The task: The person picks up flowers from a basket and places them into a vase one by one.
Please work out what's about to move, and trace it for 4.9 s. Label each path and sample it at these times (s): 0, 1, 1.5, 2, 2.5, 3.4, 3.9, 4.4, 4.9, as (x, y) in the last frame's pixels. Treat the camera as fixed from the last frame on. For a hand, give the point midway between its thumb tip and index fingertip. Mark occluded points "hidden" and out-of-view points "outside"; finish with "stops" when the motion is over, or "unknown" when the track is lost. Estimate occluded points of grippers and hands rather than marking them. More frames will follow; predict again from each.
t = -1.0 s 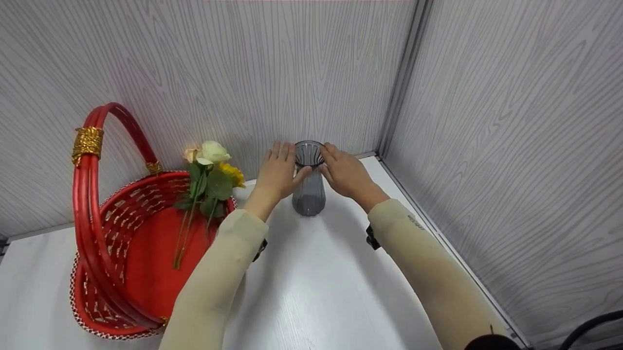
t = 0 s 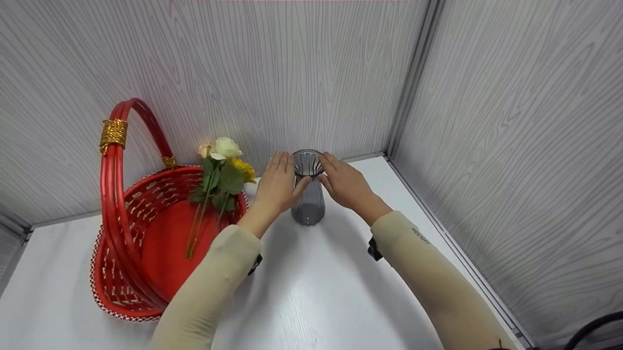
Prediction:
gray glass vase: (309, 191) (301, 202) stops
left hand: (296, 162) (287, 175) (285, 179) (278, 190) (249, 220) (169, 296) (124, 289) (121, 265) (126, 261)
right hand: (316, 161) (308, 173) stops

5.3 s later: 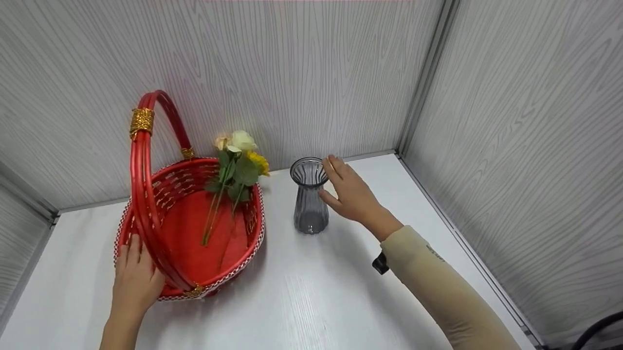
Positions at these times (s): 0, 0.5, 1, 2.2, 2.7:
right hand: (318, 172) (264, 196) (232, 205) (226, 204) (220, 202)

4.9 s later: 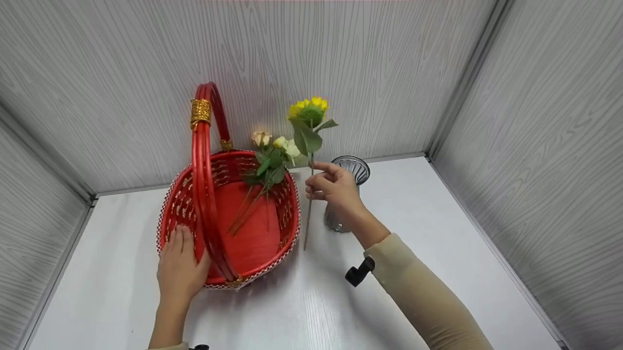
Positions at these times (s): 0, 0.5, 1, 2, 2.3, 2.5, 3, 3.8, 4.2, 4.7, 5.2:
yellow sunflower: (311, 151) (340, 138) (373, 109) (388, 81) (364, 99) (357, 108) (348, 121) (338, 136) (336, 142) (336, 152) (339, 153)
right hand: (306, 168) (330, 155) (359, 128) (367, 111) (356, 124) (350, 131) (343, 143) (337, 155) (338, 162) (341, 164) (333, 158)

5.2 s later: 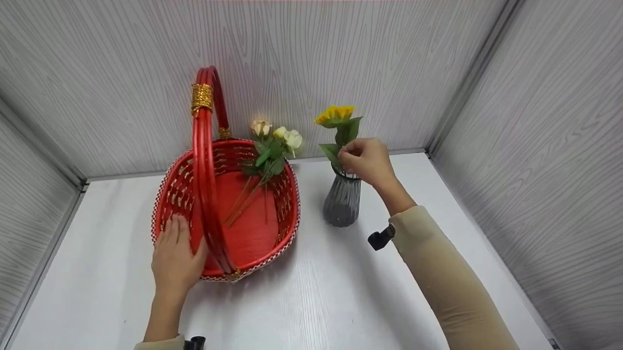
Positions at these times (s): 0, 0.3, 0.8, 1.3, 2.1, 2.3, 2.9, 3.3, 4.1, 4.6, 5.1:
right hand: (336, 152) (314, 159) (278, 176) (258, 187) (253, 187) (255, 187) (255, 185) (255, 187) (256, 185) stops

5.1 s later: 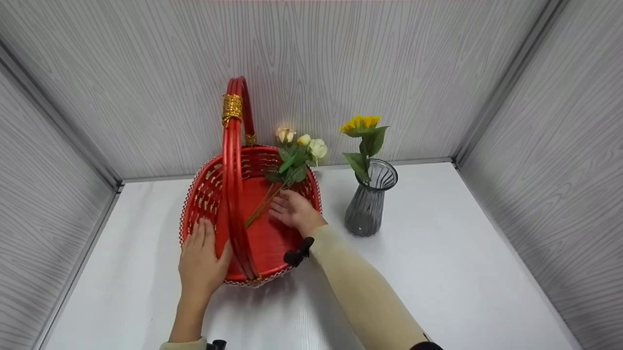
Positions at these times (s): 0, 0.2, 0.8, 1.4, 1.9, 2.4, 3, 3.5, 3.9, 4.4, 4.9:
white rose: (296, 173) (296, 173) (296, 175) (299, 173) (297, 167) (297, 166) (305, 163) (315, 161) (329, 158) (361, 150) (380, 143)
right hand: (278, 188) (279, 188) (279, 186) (279, 184) (279, 183) (283, 184) (293, 186) (304, 190) (319, 188) (348, 180) (367, 175)

